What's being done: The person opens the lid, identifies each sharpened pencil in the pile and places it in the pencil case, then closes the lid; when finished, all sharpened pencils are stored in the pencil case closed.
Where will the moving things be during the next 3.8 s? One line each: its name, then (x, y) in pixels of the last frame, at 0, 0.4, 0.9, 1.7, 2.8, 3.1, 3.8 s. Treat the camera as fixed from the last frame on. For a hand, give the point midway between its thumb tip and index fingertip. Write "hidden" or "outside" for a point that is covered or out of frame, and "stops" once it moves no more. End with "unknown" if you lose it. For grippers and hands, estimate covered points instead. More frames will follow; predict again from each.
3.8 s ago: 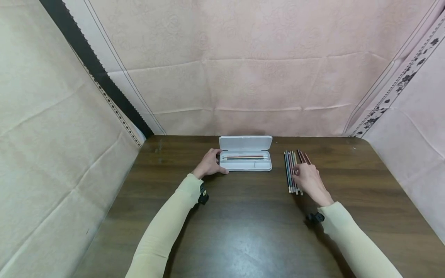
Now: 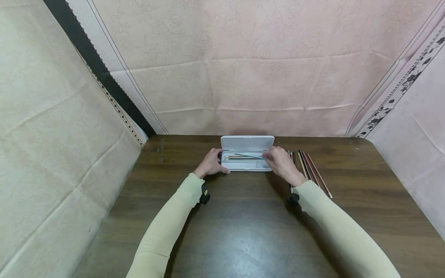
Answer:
right hand: (263, 158) (259, 156) (256, 155) (256, 154) (265, 153) (274, 157) (294, 176)

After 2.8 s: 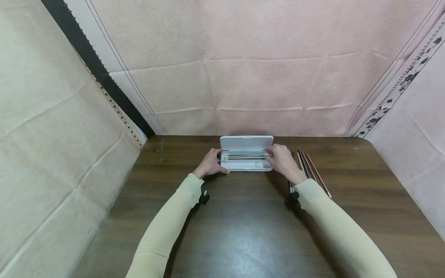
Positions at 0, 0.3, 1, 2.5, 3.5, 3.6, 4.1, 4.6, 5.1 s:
pinkish red pencil: hidden hidden (294, 172) (294, 169) (273, 162) (269, 162) (252, 158) (244, 157) (245, 158)
right hand: (264, 153) (274, 157) (293, 176) (295, 178) (278, 171) (276, 169) (262, 161) (256, 157) (253, 157)

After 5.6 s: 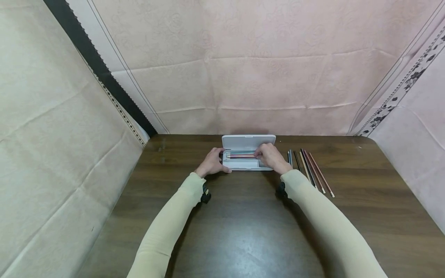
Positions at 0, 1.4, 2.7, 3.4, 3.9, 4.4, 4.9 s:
dark purple pencil: (290, 172) (290, 172) (288, 171) (287, 166) (278, 165) (256, 160) (247, 156)
right hand: (255, 157) (281, 166) (287, 176) (288, 176) (279, 172) (265, 165) (257, 157)

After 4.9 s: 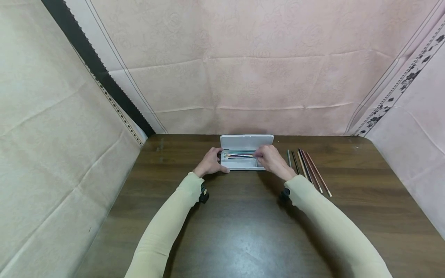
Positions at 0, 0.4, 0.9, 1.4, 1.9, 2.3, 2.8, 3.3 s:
right hand: (255, 157) (252, 156) (250, 155) (252, 152) (268, 134) (267, 144) (267, 155) (266, 157)

